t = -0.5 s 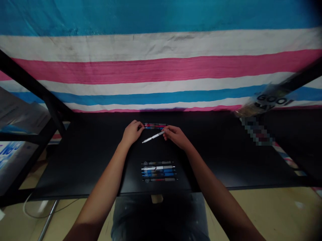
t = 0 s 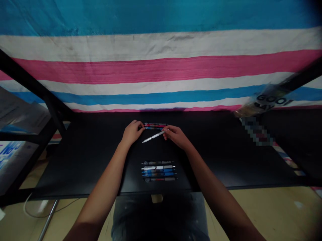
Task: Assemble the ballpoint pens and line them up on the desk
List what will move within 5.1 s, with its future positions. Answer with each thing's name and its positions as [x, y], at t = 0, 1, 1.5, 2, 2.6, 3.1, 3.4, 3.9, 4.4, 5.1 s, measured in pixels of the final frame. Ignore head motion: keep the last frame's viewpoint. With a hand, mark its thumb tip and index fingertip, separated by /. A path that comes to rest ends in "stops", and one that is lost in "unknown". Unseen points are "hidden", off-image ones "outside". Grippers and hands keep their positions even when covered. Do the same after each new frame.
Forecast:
left hand: [144, 128]/[143, 128] [143, 126]/[143, 127] [143, 129]/[144, 129] [143, 127]/[144, 128] [143, 127]/[143, 128] [155, 133]/[154, 132] [155, 133]/[157, 133] [153, 135]/[152, 142] [153, 136]/[153, 137] [155, 133]/[155, 136]
right hand: [164, 129]/[162, 132] [164, 130]/[162, 132] [164, 129]/[162, 132] [164, 129]/[162, 132] [164, 129]/[162, 132] [165, 130]/[164, 131] [164, 131]/[165, 133] [161, 135]/[161, 136] stops

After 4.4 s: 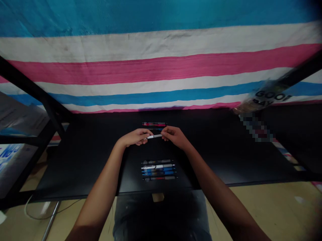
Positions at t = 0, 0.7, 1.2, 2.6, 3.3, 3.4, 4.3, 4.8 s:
gray pen grip section: [159, 136] [160, 133] [160, 134] hidden [168, 133] [167, 132] stops
right hand: [161, 133]/[162, 136] [162, 133]/[161, 135] [161, 132]/[162, 135] [165, 141]/[164, 142] [164, 133]/[162, 132] [164, 132]/[161, 131] [167, 128]/[165, 129] [165, 128]/[164, 129]

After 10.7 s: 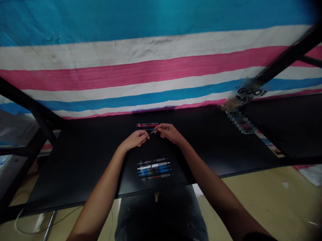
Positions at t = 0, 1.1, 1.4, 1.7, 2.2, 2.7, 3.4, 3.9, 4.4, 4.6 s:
gray pen grip section: [156, 130] [158, 130] [157, 130] [157, 131] [157, 131] [159, 127] [160, 128] [156, 131] [159, 129] [163, 126]
right hand: [157, 129]/[155, 130] [158, 128]/[156, 128] [158, 128]/[155, 129] [157, 130]/[155, 131] [156, 132]/[152, 132] [160, 125]/[154, 125] [162, 123]/[159, 127] [155, 129]/[152, 132] [157, 127]/[155, 130] [161, 125]/[158, 128]

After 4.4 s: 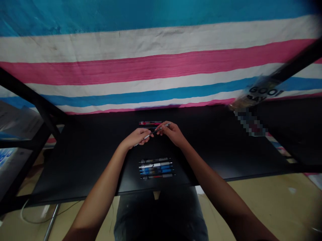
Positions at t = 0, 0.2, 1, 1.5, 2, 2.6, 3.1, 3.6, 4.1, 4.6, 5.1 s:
white ballpoint pen barrel: [145, 139] [142, 138] [144, 136] [141, 129] [140, 127] stops
left hand: [153, 131]/[152, 137] [150, 131]/[151, 136] [151, 130]/[150, 135] [149, 127]/[150, 129] [148, 125]/[148, 128] [147, 125]/[144, 126] stops

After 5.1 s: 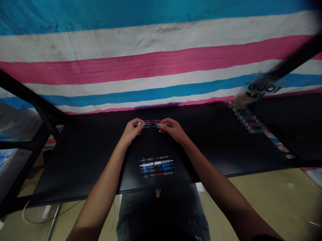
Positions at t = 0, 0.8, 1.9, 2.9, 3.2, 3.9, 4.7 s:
white ballpoint pen barrel: [139, 124] [141, 125] [137, 134] [139, 134] [139, 134] [139, 134] [142, 132]
left hand: [146, 123]/[144, 125] [149, 125]/[147, 126] [141, 122]/[144, 129] [147, 128]/[149, 128] [146, 126]/[149, 128] [147, 128]/[150, 128] [149, 132]/[149, 133]

